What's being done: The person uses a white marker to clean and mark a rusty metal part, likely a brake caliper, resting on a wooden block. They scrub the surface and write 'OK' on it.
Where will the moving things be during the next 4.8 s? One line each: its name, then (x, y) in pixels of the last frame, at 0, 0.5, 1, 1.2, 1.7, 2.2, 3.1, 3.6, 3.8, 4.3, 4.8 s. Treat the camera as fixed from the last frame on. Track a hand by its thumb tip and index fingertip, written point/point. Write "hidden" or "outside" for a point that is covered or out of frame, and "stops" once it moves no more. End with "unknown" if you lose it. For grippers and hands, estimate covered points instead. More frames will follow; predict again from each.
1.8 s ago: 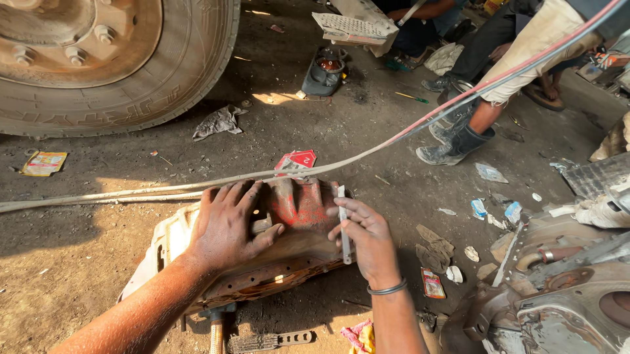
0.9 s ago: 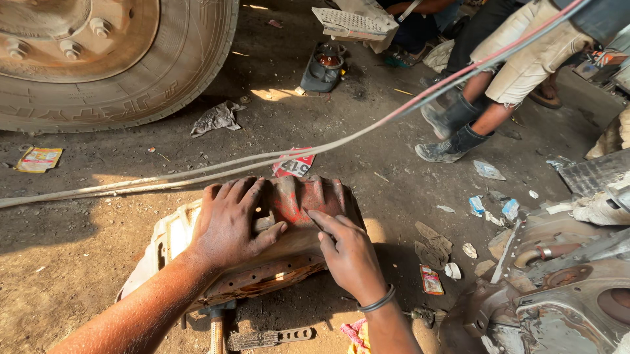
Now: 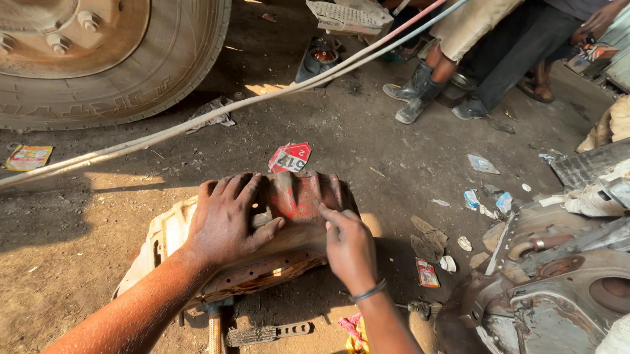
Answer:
thin flat metal scraper blade: (326, 217) (327, 213) (324, 209) (320, 208) (325, 200) (323, 208) (332, 206) (329, 211) (335, 203) (336, 197) (326, 199)
rusty red and white metal housing: (248, 238) (248, 235) (249, 234) (249, 234) (254, 226) (255, 224) stops
right hand: (327, 230)/(318, 211) (326, 224)/(318, 211) (332, 219)/(322, 206) (330, 216)/(323, 204) (331, 204)/(337, 206) (330, 207)/(336, 213) (333, 212)/(339, 217) (334, 214)/(341, 219) (333, 208)/(341, 215) (337, 201)/(344, 206) (332, 201)/(340, 207)

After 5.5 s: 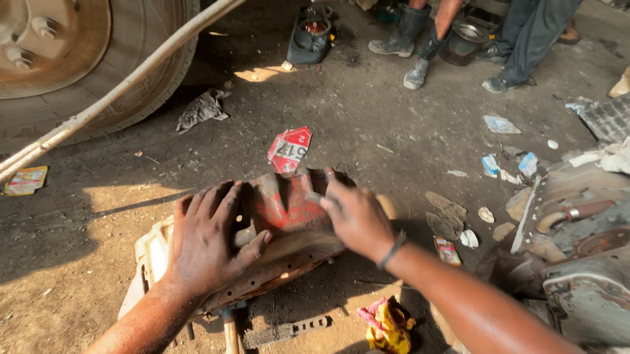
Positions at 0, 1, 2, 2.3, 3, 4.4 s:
thin flat metal scraper blade: (319, 200) (320, 197) (323, 194) (323, 203) (323, 225) (321, 232)
right hand: (321, 202)/(331, 202) (318, 204)/(325, 204) (321, 203)/(326, 207) (317, 204)/(323, 204) (332, 225)/(345, 225) (326, 238)/(328, 239)

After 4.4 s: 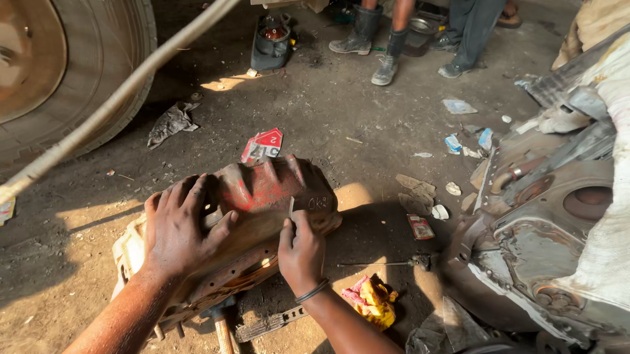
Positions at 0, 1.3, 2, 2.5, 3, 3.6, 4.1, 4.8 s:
thin flat metal scraper blade: (291, 212) (288, 216) (284, 210) (288, 208) (304, 191) (335, 196) (339, 198) (333, 190)
right hand: (296, 217)/(298, 218) (296, 218)/(295, 218) (285, 214)/(288, 218) (288, 218)/(289, 216) (320, 198)/(316, 192) (308, 194)/(308, 204) (305, 187)/(305, 199) (306, 187)/(308, 196)

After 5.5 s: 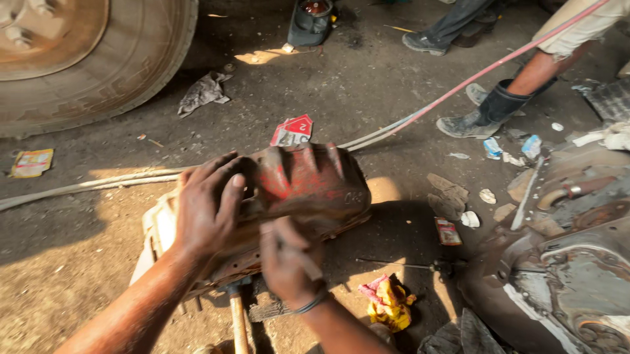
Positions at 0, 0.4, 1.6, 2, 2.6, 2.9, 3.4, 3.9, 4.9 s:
thin flat metal scraper blade: (295, 254) (352, 207) (316, 167) (299, 161) (287, 148) (288, 142) (284, 140) (285, 146) (267, 154)
rusty red and white metal housing: (254, 213) (242, 223) (232, 228) (233, 227) (225, 231) (223, 230) (223, 231) (225, 232) (229, 230)
left hand: (239, 179)/(238, 158) (241, 182)/(239, 162) (243, 182)/(240, 164) (243, 184)/(239, 164) (241, 184)/(238, 166) (241, 184)/(237, 165) (241, 183)/(236, 164) (237, 183)/(238, 167) (198, 170)/(210, 181)
right hand: (269, 221)/(282, 242) (315, 194)/(316, 208) (285, 191)/(295, 191) (274, 176)/(284, 175) (261, 165)/(265, 162) (262, 155)/(274, 158) (262, 157)/(269, 153) (257, 162)/(264, 160) (251, 166)/(257, 160)

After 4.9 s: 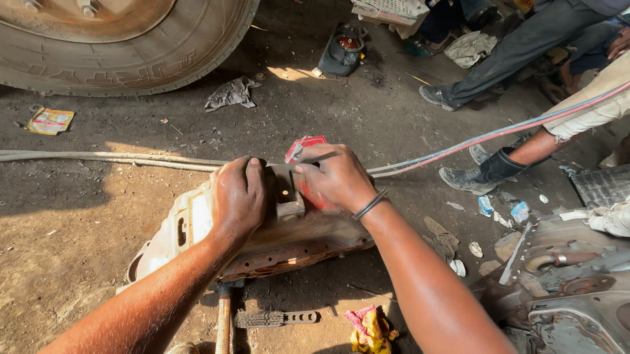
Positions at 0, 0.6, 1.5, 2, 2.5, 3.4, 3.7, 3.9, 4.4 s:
thin flat metal scraper blade: (317, 158) (309, 170) (308, 164) (319, 164) (318, 165) (319, 153) (323, 156) (310, 158) (315, 163)
right hand: (302, 166)/(306, 162) (303, 170)/(305, 166) (302, 169)/(305, 161) (307, 163)/(306, 160) (301, 169)/(303, 167) (297, 165)/(305, 167) (299, 167)/(303, 167) (293, 170)/(307, 179) (299, 162)/(304, 167)

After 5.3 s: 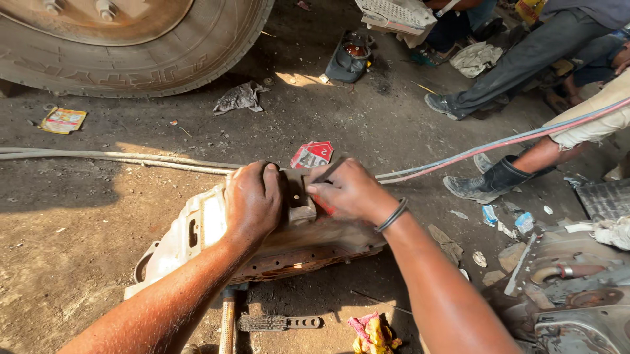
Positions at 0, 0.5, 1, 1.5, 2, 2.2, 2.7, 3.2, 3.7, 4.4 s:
thin flat metal scraper blade: (327, 173) (317, 165) (319, 167) (311, 164) (391, 198) (396, 200) (399, 190) (402, 190) (404, 184) (390, 202)
rusty red and white metal housing: (273, 224) (269, 225) (273, 224) (271, 223) (271, 227) (288, 215) (297, 202) (298, 196) (304, 200) (311, 205)
left hand: (270, 165)/(269, 176) (267, 163)/(268, 174) (270, 180)/(266, 173) (268, 180)/(264, 178) (265, 186)/(270, 168) (271, 191)/(278, 165) (309, 230)/(301, 156) (311, 228)/(307, 159) (309, 219)/(311, 163) (308, 211)/(301, 159)
right hand: (303, 189)/(308, 186) (303, 172)/(308, 165) (300, 181)/(307, 176) (294, 175)/(299, 175) (365, 182)/(359, 184) (370, 190)/(363, 189) (373, 176)/(367, 177) (374, 173)/(368, 174) (375, 171)/(374, 173) (375, 195)/(373, 197)

